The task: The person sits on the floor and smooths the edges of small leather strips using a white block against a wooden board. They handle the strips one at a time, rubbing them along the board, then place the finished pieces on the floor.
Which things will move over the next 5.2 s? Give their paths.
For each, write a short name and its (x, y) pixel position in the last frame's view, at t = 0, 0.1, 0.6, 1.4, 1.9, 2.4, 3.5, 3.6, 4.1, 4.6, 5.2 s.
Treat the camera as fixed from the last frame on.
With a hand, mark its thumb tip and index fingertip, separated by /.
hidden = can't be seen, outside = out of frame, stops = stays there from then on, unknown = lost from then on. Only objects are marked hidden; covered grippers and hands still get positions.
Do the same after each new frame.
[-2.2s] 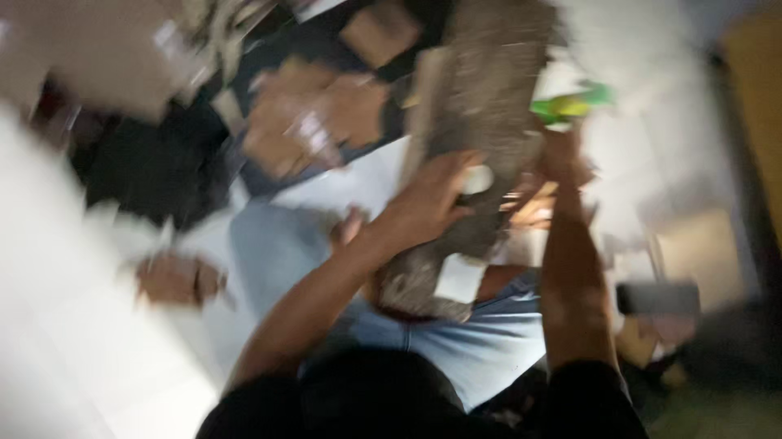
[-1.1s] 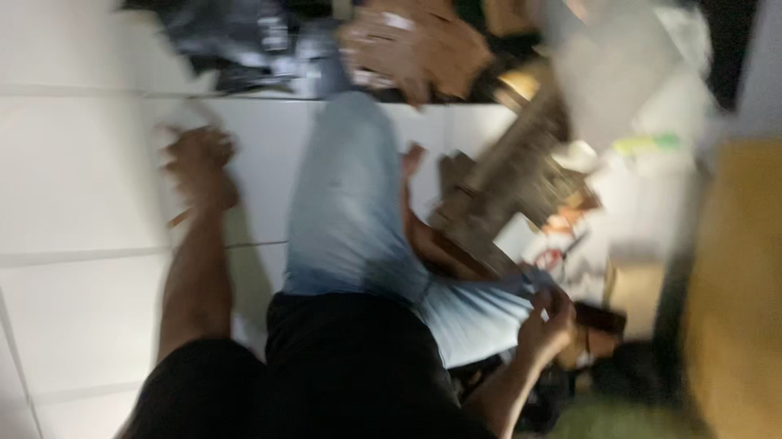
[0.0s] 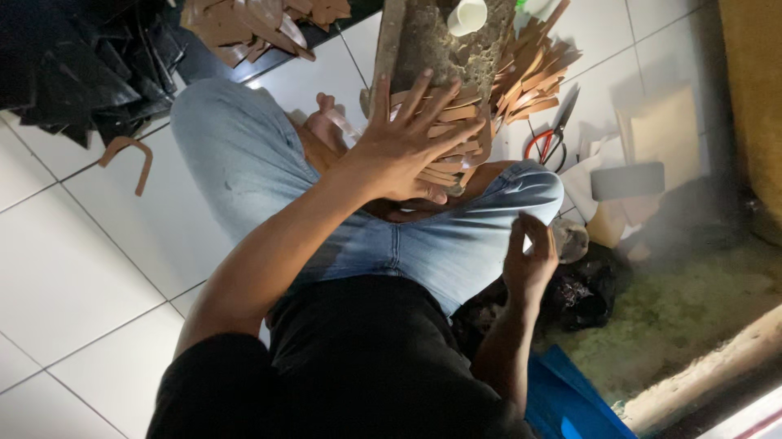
tan U-shaped leather strip: (127, 156) (127, 156) (127, 156) (484, 169) (483, 187) (507, 166) (481, 186) (482, 189) (485, 194) (487, 193) (483, 181)
left hand: (444, 206)/(482, 125) (442, 191)/(466, 117) (180, 179)/(137, 172) (459, 216)/(461, 199) (477, 181)/(483, 160) (478, 209)/(493, 151) (477, 197)/(499, 168) (475, 199)/(498, 171) (475, 201)/(499, 177) (474, 205)/(504, 183) (463, 224)/(464, 216)
right hand: (519, 222)/(524, 215) (507, 202)/(520, 184) (524, 162)/(514, 146) (492, 193)/(493, 170) (496, 210)/(488, 196) (525, 211)/(516, 201) (491, 201)/(489, 185) (491, 203)/(488, 187) (492, 209)/(492, 195) (495, 208)/(496, 197) (465, 211)/(482, 214)

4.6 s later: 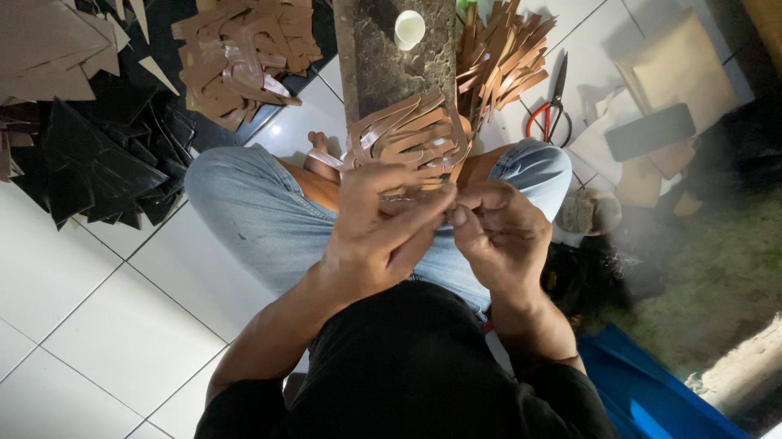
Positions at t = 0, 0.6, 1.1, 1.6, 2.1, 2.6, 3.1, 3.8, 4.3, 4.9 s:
tan U-shaped leather strip: (447, 201) (443, 189) (404, 196) (406, 223) (359, 235) (241, 292) (205, 252) stops
tan U-shaped leather strip: hidden hidden hidden hidden hidden hidden hidden (406, 169) (422, 149) (453, 173)
left hand: (431, 219)/(444, 196) (426, 239)/(427, 230) (243, 204)/(243, 204) (275, 266)/(270, 261) (327, 244)/(331, 242) (197, 297)/(188, 266) (232, 301)/(216, 304) (387, 173)/(383, 152) (401, 158)/(405, 127) (429, 187)/(438, 160)
right hand: (459, 214)/(458, 203) (430, 225)/(442, 225) (675, 190)/(639, 193) (467, 222)/(458, 206) (365, 232)/(364, 220) (368, 229)/(359, 215) (437, 231)/(427, 224) (403, 173)/(415, 163) (411, 224)/(414, 213) (486, 184)/(481, 165)

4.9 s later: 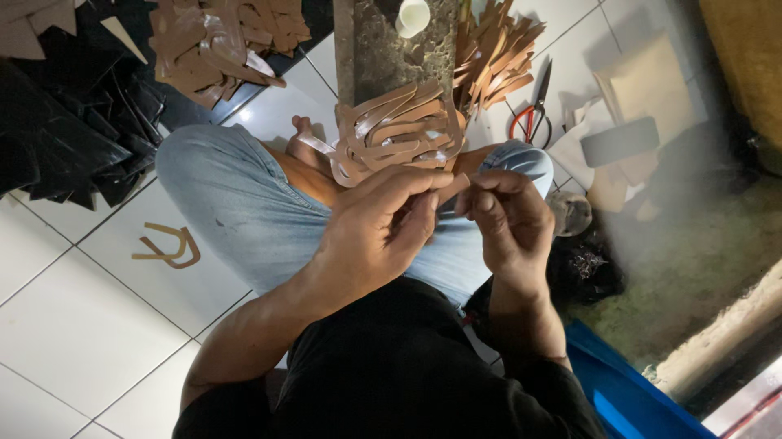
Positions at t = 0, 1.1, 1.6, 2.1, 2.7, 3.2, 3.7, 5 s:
tan U-shaped leather strip: (452, 188) (451, 209) (423, 190) (291, 271) (71, 344) (153, 344) (190, 344) (190, 344)
left hand: (434, 202)/(445, 176) (445, 233)/(446, 209) (287, 184)/(293, 184) (296, 273)/(304, 235) (106, 336)/(112, 326) (196, 332)/(189, 331) (224, 337)/(188, 347) (406, 208)/(411, 179)
right hand: (482, 201)/(477, 181) (453, 212)/(470, 207) (577, 174)/(594, 178) (430, 231)/(413, 251) (324, 271)/(309, 260) (355, 250)/(341, 232) (369, 252)/(359, 239) (441, 196)/(433, 183)

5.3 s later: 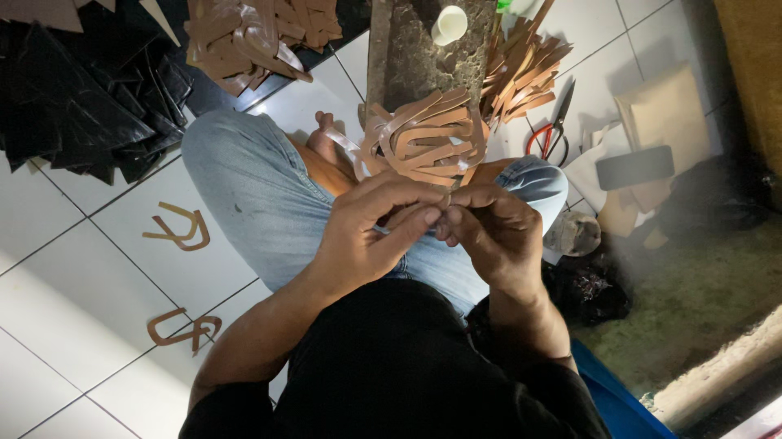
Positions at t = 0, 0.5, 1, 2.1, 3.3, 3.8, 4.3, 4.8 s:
tan U-shaped leather strip: (442, 204) (439, 210) (440, 208) (372, 172) (444, 203) (442, 201) (461, 217) (416, 188)
left hand: (434, 219)/(438, 196) (437, 224)/(434, 206) (429, 227)/(428, 210) (317, 143)/(339, 140) (389, 211)/(427, 191) (387, 208)/(424, 186) (407, 215)/(429, 203) (428, 229)/(434, 205)
right hand: (456, 213)/(451, 204) (445, 215)/(454, 212) (440, 220)/(450, 214) (439, 202)/(434, 165) (492, 138)/(473, 150) (484, 144)/(465, 155) (605, 155)/(539, 157) (491, 201)/(473, 176)

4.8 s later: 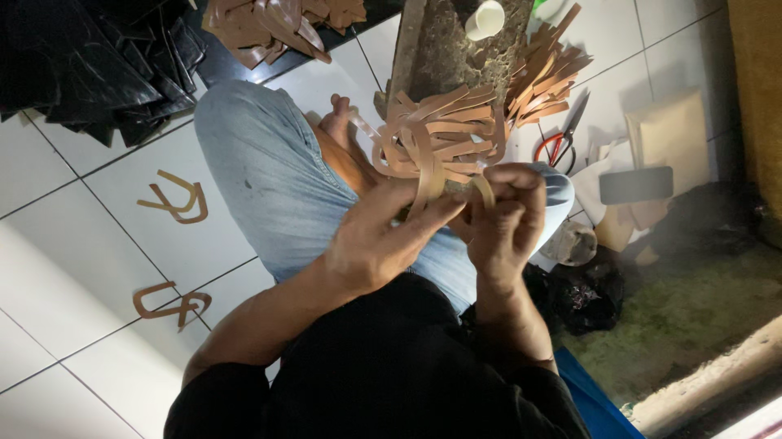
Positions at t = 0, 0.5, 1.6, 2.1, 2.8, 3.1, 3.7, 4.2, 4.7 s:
tan U-shaped leather strip: (440, 180) (415, 178) (177, 178) (164, 185) stops
tan U-shaped leather strip: hidden hidden hidden hidden (466, 94) (484, 115) (513, 216) (515, 223) (506, 222)
left hand: (446, 223)/(458, 200) (432, 218)/(436, 207) (214, 212)/(186, 189) (375, 157)/(365, 123) (459, 106)/(454, 92) (483, 136)/(479, 116) (494, 231)/(543, 197) (495, 243)/(545, 206) (504, 245)/(531, 218)
right hand: (513, 203)/(496, 175) (466, 179)/(466, 145) (411, 230)/(405, 226) (463, 171)/(464, 161) (473, 215)/(475, 207) (487, 203)/(492, 193) (537, 224)/(523, 207) (535, 234)/(524, 221) (534, 230)/(518, 221)

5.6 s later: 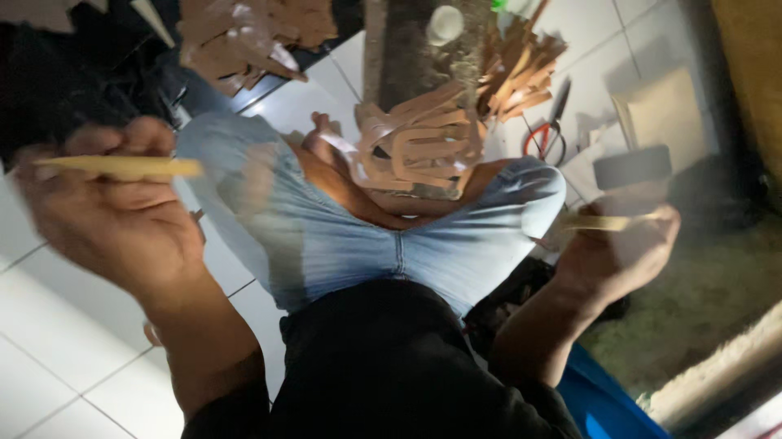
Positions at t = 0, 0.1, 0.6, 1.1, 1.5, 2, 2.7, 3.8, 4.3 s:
tan U-shaped leather strip: (151, 222) (151, 222) (151, 222) (151, 222) (151, 222) (151, 222) (151, 222) (146, 279) (143, 310)
tan U-shaped leather strip: (128, 167) (134, 207) (308, 283) (177, 253) (96, 288) (25, 387) (189, 315) stops
left hand: (51, 157)/(83, 140) (96, 203)/(129, 175) (275, 290)/(286, 276) (167, 244)/(170, 243) (71, 296)/(77, 293) (0, 410)/outside (134, 311)/(113, 300) unknown
right hand: (659, 219)/(644, 212) (591, 211)/(587, 201) (408, 244)/(403, 233) (430, 237)/(421, 225) (448, 228)/(441, 218) (425, 238)/(421, 230) (408, 254)/(407, 244) (419, 252)/(418, 240) (417, 248)/(415, 235)

